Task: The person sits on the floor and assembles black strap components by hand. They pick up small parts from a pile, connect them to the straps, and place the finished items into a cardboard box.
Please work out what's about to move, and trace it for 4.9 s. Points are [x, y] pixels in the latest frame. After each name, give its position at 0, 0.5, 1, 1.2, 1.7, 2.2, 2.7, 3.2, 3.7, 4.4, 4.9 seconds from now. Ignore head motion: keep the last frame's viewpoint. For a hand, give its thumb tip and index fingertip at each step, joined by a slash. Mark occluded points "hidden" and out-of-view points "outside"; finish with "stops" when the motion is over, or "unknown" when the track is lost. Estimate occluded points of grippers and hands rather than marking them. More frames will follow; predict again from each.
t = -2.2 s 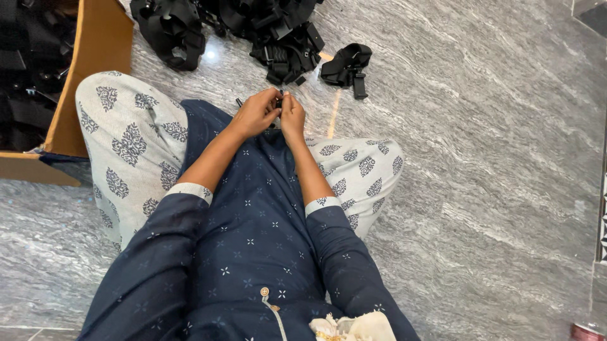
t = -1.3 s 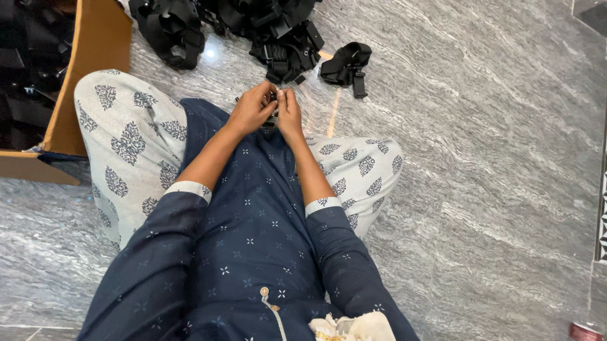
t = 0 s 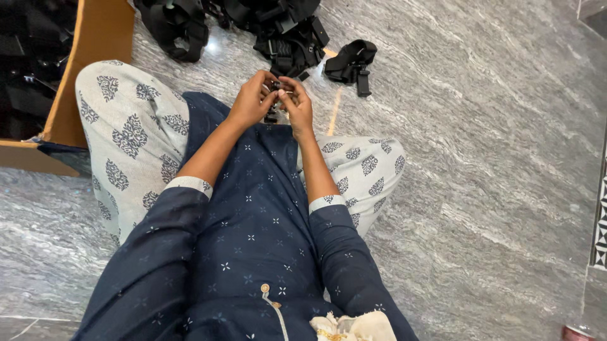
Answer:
left hand: [277, 93]/[273, 80] [277, 94]/[277, 82] [278, 98]/[279, 85] [279, 99]/[279, 85] [282, 103]/[280, 90] [276, 98]/[276, 83] [279, 99]/[278, 87] [279, 100]/[280, 88] [278, 95]/[276, 87] [279, 100]/[279, 90] [272, 94]/[274, 85]
right hand: [281, 91]/[282, 80] [284, 90]/[283, 82] [284, 91]/[283, 85] [284, 91]/[283, 86] [289, 89]/[284, 93] stops

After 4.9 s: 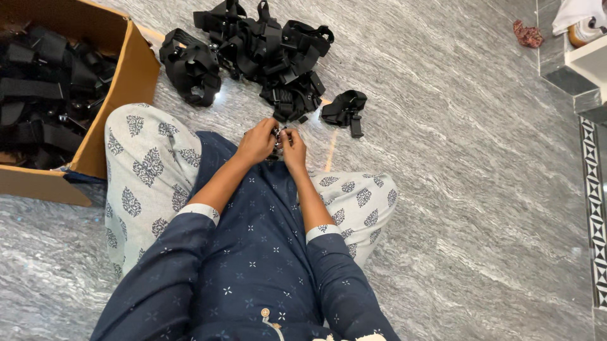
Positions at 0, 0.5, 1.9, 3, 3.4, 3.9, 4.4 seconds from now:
right hand: [282, 132]/[281, 133] [280, 134]/[278, 134] [281, 135]/[281, 133] [277, 149]/[278, 138] [277, 154]/[278, 142] [274, 153]/[279, 143] [286, 137]/[283, 137]

